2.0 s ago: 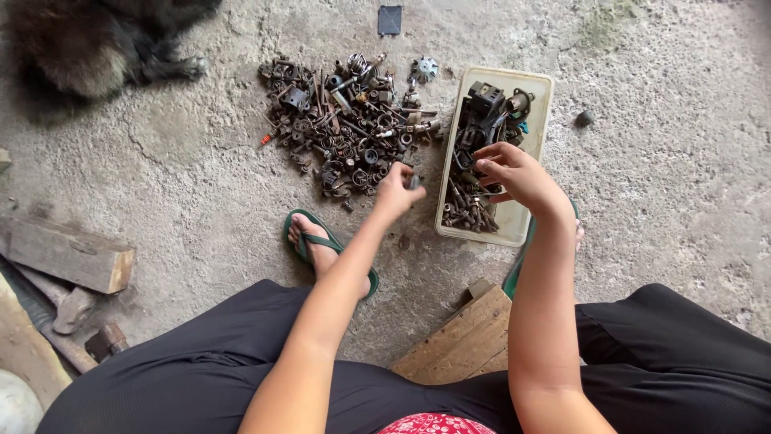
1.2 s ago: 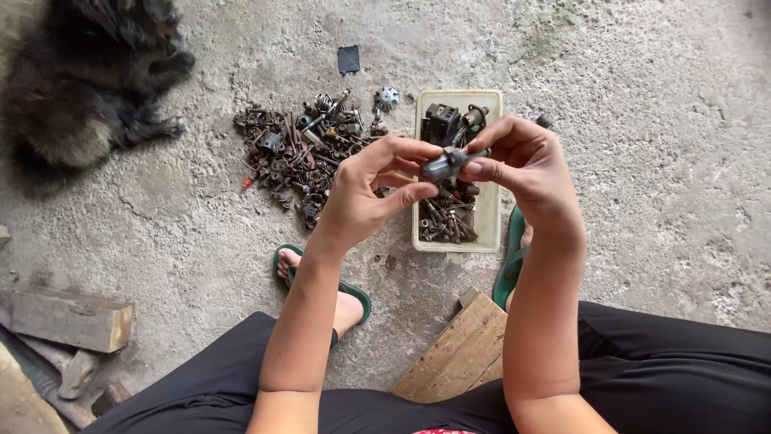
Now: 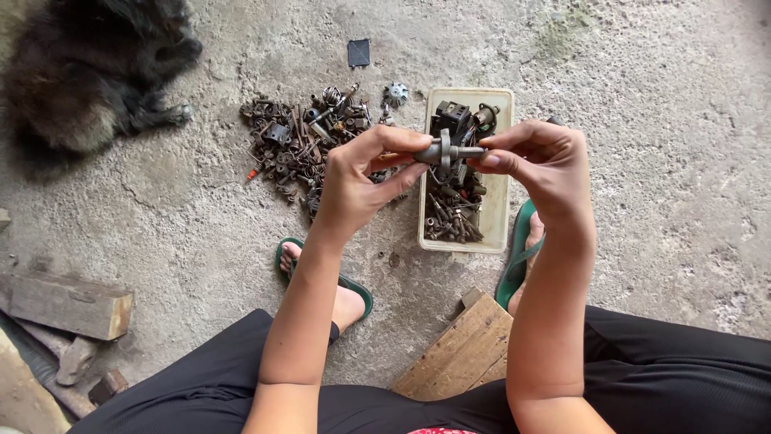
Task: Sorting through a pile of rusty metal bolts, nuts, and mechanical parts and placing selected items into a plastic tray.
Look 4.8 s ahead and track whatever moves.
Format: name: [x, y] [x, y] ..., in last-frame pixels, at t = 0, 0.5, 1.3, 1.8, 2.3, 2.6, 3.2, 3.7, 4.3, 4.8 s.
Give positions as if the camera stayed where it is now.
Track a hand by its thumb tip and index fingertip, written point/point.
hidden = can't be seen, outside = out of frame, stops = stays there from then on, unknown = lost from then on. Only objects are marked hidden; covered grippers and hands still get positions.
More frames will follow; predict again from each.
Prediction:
small square metal piece: hidden hidden [354, 199] [372, 200] [399, 180] [498, 141] hidden hidden hidden hidden
thin dark wire loop: hidden hidden hidden hidden hidden hidden hidden [347, 188] [412, 141] [505, 145]
round-headed metal fitting: hidden hidden hidden hidden hidden hidden [322, 195] [330, 196] [350, 171] [443, 151]
left hand: [425, 168]/[424, 148] [421, 153]/[419, 130] [362, 202]/[351, 195] [363, 196]/[368, 193] [387, 172]/[394, 165] [376, 158]/[382, 152] [328, 203]/[310, 185] [329, 203]/[338, 175] [344, 177]/[359, 156] [429, 148]/[450, 145]
right hand: [491, 154]/[490, 142] [488, 146]/[487, 135] [371, 211]/[369, 201] [382, 185]/[366, 193] [407, 174]/[405, 171] [492, 147]/[501, 136] [373, 191]/[368, 175] [362, 182]/[346, 180] [409, 158]/[397, 157] [506, 148]/[514, 128]

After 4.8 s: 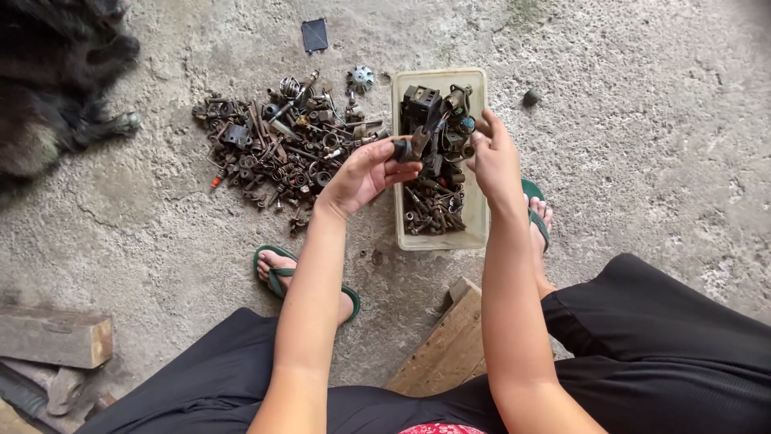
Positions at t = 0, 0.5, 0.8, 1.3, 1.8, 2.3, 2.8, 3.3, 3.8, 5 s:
round-headed metal fitting: [407, 148] [418, 125] hidden hidden hidden hidden hidden hidden hidden hidden
handful of rusty bolts and nuts: hidden hidden hidden hidden [350, 200] [340, 197] [342, 193] [339, 199] [342, 206] [326, 198]
left hand: [391, 149]/[414, 140] [432, 123]/[419, 102] [298, 131]/[303, 121] [323, 205]/[310, 207] [304, 204]/[297, 205] [310, 221]/[304, 215] [327, 227]/[314, 223] [300, 182]/[300, 188] [297, 200]/[292, 196] [288, 210]/[279, 197]
right hand: [476, 133]/[483, 110] [485, 130]/[476, 114] [457, 135]/[450, 120] [331, 207]/[327, 190] [352, 189]/[338, 193] [354, 180]/[330, 170] [352, 173]/[326, 161] [346, 178]/[323, 167] [349, 202]/[329, 166] [336, 196]/[310, 154]

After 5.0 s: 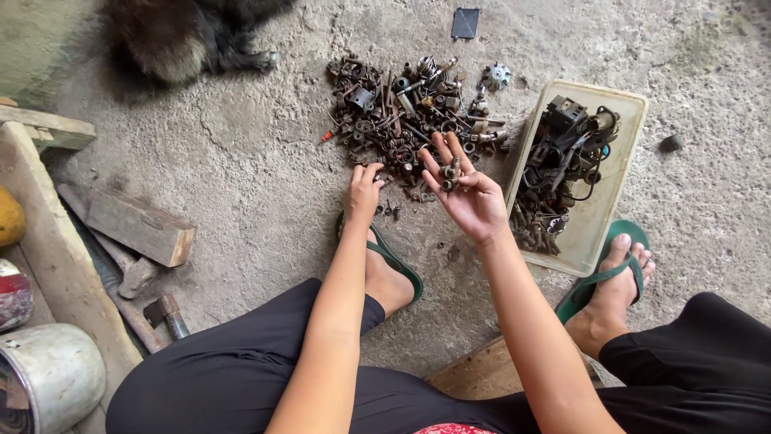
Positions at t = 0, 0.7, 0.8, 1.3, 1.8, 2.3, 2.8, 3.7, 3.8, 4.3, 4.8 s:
handful of rusty bolts and nuts: [449, 176] [454, 181] [453, 180] [461, 181] [455, 181] [447, 183] [451, 183] [468, 183] [471, 180] [500, 166] [493, 165]
left hand: [383, 180]/[379, 166] [382, 181]/[380, 177] [381, 178]/[377, 175] [387, 189]/[381, 185] [392, 180]/[386, 178] [396, 176]/[384, 163] [391, 175]/[385, 165] [395, 199]/[381, 194] [403, 214]/[386, 204] [405, 193]/[407, 186] [405, 195]/[401, 186]
right hand: [462, 177]/[446, 131] [477, 173]/[451, 135] [477, 169]/[450, 135] [476, 170]/[461, 141] [469, 159]/[451, 142] [462, 164]/[442, 138] [463, 164]/[443, 139] [480, 157]/[467, 141] [482, 158]/[471, 142] [517, 144]/[513, 122] [510, 144]/[498, 117]

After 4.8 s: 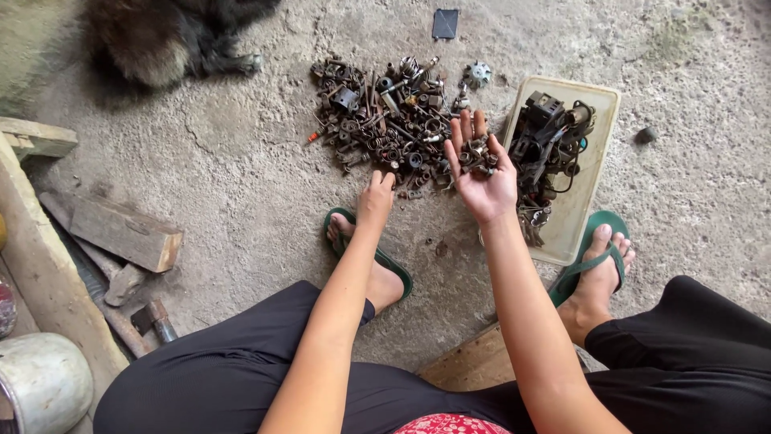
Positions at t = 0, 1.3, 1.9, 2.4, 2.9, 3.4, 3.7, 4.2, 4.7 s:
handful of rusty bolts and nuts: [477, 158] [493, 159] hidden hidden hidden hidden hidden hidden hidden
handful of large nuts: hidden hidden hidden [462, 177] [466, 167] [462, 170] [493, 162] [487, 161] [496, 158]
left hand: [394, 192]/[390, 183] [418, 179]/[421, 173] [415, 180]/[412, 169] [455, 176]/[460, 167] [474, 171]/[477, 153] [410, 114]/[413, 105] [372, 161]/[375, 159] [377, 160]/[377, 154] [397, 155]/[389, 145]
right hand: [493, 137]/[480, 111] [513, 137]/[496, 109] [548, 182]/[538, 180] [488, 152]/[455, 140] [475, 143]/[442, 135] [477, 138]/[448, 117] [519, 128]/[489, 103] [506, 135]/[487, 108] [518, 134]/[501, 105]

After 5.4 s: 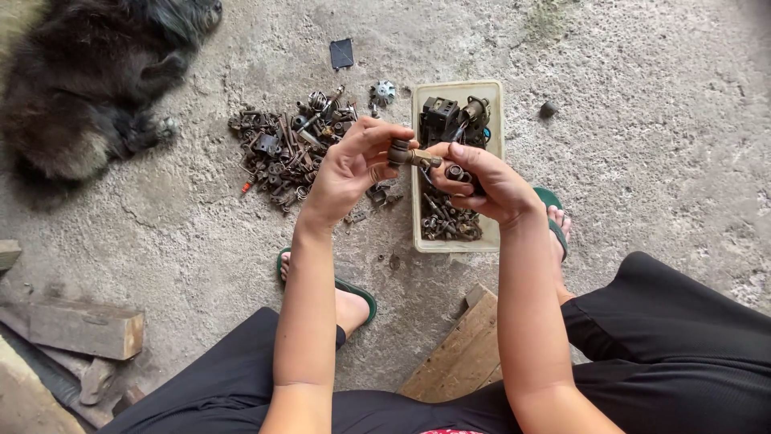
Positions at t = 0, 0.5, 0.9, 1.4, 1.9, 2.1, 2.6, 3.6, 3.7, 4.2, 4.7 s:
handful of large nuts: [461, 177] [452, 175] [451, 166] [445, 174] [464, 173] [460, 179] [453, 176] [445, 167] [442, 165] [513, 154] [561, 147]
brass ball-joint linkage: [412, 156] [405, 125] [400, 122] [379, 129] [385, 145] [383, 148] [379, 151] [391, 128] [389, 127] [390, 132] [447, 158]
left hand: [397, 164]/[405, 131] [385, 149]/[385, 105] [395, 158]/[387, 118] [386, 155]/[389, 129] [376, 177]/[353, 130] [382, 178]/[351, 150] [382, 184]/[334, 159] [373, 140]/[369, 140] [369, 139]/[367, 142] [375, 141]/[368, 144] [435, 154]/[430, 153]
right hand: [456, 144]/[430, 158] [425, 156]/[429, 152] [421, 158]/[429, 158] [398, 177]/[411, 162] [413, 156]/[430, 153] [410, 156]/[428, 157] [406, 158]/[425, 156] [418, 160]/[416, 149] [417, 157]/[413, 149] [418, 154]/[411, 155] [580, 108]/[574, 102]

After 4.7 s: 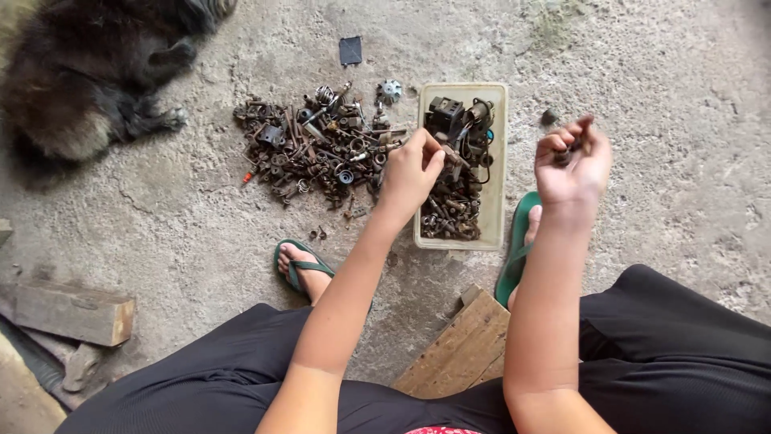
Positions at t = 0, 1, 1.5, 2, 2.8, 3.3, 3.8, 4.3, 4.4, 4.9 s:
handful of small rusty fasteners: hidden hidden [402, 196] [402, 196] [383, 201] [381, 204] [379, 201] [386, 202] [392, 207] [396, 220]
small shiny metal fitting: hidden hidden hidden hidden hidden hidden [303, 175] [324, 188] [328, 190] [349, 221]
left hand: [442, 151]/[437, 150] [334, 178]/[337, 179] [407, 204]/[396, 194] [345, 170]/[343, 171] [342, 177]/[339, 176] [337, 186]/[334, 177] [311, 179]/[311, 171] [320, 191]/[317, 188] [321, 191]/[320, 185] [347, 221]/[354, 206]
right hand: [587, 113]/[582, 107] [460, 202]/[452, 207] [403, 186]/[403, 194] [401, 175]/[386, 168] [387, 186]/[372, 183] [390, 198]/[374, 172] [389, 175]/[366, 163] [384, 180]/[363, 164] [389, 186]/[376, 170] [390, 199]/[380, 184]

